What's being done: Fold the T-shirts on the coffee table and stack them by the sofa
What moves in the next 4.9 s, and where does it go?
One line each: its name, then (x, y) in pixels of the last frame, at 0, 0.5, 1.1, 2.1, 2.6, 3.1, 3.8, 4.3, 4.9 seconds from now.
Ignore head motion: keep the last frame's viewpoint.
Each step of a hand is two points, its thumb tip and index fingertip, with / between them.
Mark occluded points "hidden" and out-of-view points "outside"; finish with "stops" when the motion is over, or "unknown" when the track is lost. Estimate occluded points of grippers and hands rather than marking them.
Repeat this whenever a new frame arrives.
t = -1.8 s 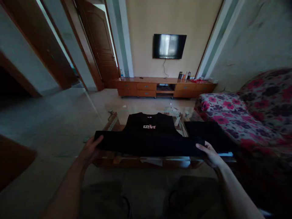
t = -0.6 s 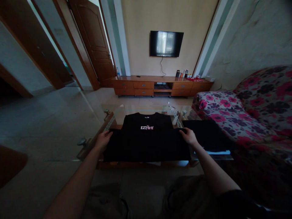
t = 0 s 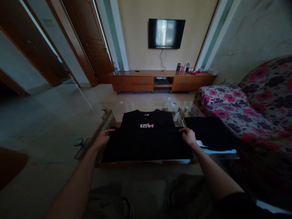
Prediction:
left hand: (111, 138)/(115, 130) (115, 141)/(116, 132) (113, 143)/(110, 138) (138, 151)/(137, 138) (138, 145)/(141, 137) (134, 146)/(129, 134) (121, 142)/(115, 134) (144, 145)/(145, 136) (130, 139)/(126, 131)
right hand: (184, 133)/(179, 132) (181, 138)/(180, 126) (183, 139)/(180, 137) (151, 146)/(157, 136) (138, 143)/(142, 135) (150, 144)/(154, 134) (170, 140)/(175, 133) (145, 145)/(146, 136) (162, 136)/(165, 129)

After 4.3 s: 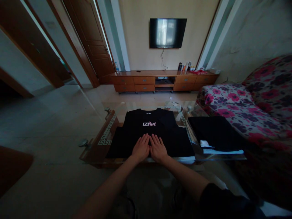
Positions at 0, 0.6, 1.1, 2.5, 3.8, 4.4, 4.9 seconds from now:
black sleeveless T-shirt with chest logo: (149, 134) (149, 134) (149, 134) (151, 137) (150, 135) (151, 145) (151, 146)
left hand: (148, 146)/(149, 136) (134, 140)/(130, 131) (127, 138)/(119, 131) (128, 120)/(128, 115) (130, 113)/(129, 111) (115, 136)/(116, 134) (120, 144)/(118, 144)
right hand: (150, 146)/(151, 137) (166, 137)/(169, 129) (173, 136)/(177, 128) (169, 117)/(169, 113) (169, 109)/(169, 110) (186, 130)/(184, 129) (183, 141)/(186, 141)

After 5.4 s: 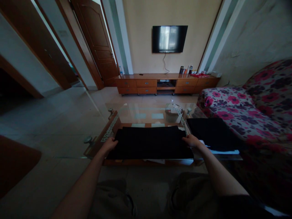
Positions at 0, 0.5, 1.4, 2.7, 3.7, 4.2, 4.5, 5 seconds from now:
left hand: (119, 142)/(118, 143) (119, 145)/(117, 145) (124, 133)/(120, 132) (142, 139)/(144, 132) (140, 156)/(143, 153) (146, 136)/(147, 128) (146, 137)/(144, 129) (130, 135)/(126, 128)
right hand: (181, 138)/(185, 141) (182, 145)/(186, 146) (177, 131)/(180, 131) (156, 141)/(157, 131) (157, 155)/(159, 154) (147, 135)/(148, 127) (147, 137)/(150, 129) (163, 133)/(168, 127)

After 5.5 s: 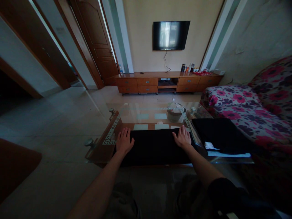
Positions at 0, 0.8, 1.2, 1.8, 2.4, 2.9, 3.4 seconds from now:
left hand: (132, 138)/(129, 130) (135, 139)/(135, 132) (142, 144)/(143, 134) (130, 139)/(126, 132) (124, 140)/(118, 141) unknown
right hand: (174, 133)/(181, 128) (175, 133)/(181, 128) (167, 140)/(173, 132) (172, 136)/(178, 129) (175, 136)/(180, 129) (176, 137)/(179, 130) (169, 137)/(168, 130)

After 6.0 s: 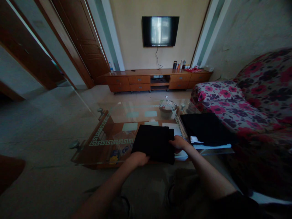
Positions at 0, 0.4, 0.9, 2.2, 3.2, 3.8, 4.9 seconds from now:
black sleeveless T-shirt with chest logo: (154, 143) (155, 142) (153, 141) (153, 141) (155, 140) (154, 142) (151, 135)
left hand: (153, 157)/(152, 156) (146, 137)/(146, 136) (149, 133)/(147, 127) (147, 140)/(143, 132) (152, 147)/(149, 138) (148, 149)/(146, 149) (148, 143)/(150, 131)
right hand: (169, 143)/(171, 143) (168, 135)/(173, 128) (155, 132)/(159, 126) (157, 137)/(161, 129) (168, 137)/(172, 131) (164, 137)/(165, 134) (170, 132)/(165, 131)

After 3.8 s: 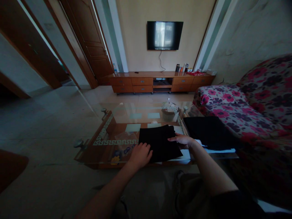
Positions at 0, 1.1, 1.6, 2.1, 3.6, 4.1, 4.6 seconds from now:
black sleeveless T-shirt with chest logo: (159, 144) (156, 136) (154, 136) (154, 138) (217, 124) (214, 127) (211, 129)
left hand: (152, 151)/(150, 151) (152, 145)/(154, 132) (154, 143)/(156, 134) (156, 149)/(154, 153) (157, 154)/(154, 157) (156, 155)/(153, 158) (154, 152)/(152, 154)
right hand: (168, 139)/(169, 137) (174, 134)/(169, 133) (157, 141)/(160, 135) (160, 142)/(159, 140) (223, 125)/(215, 121) unknown

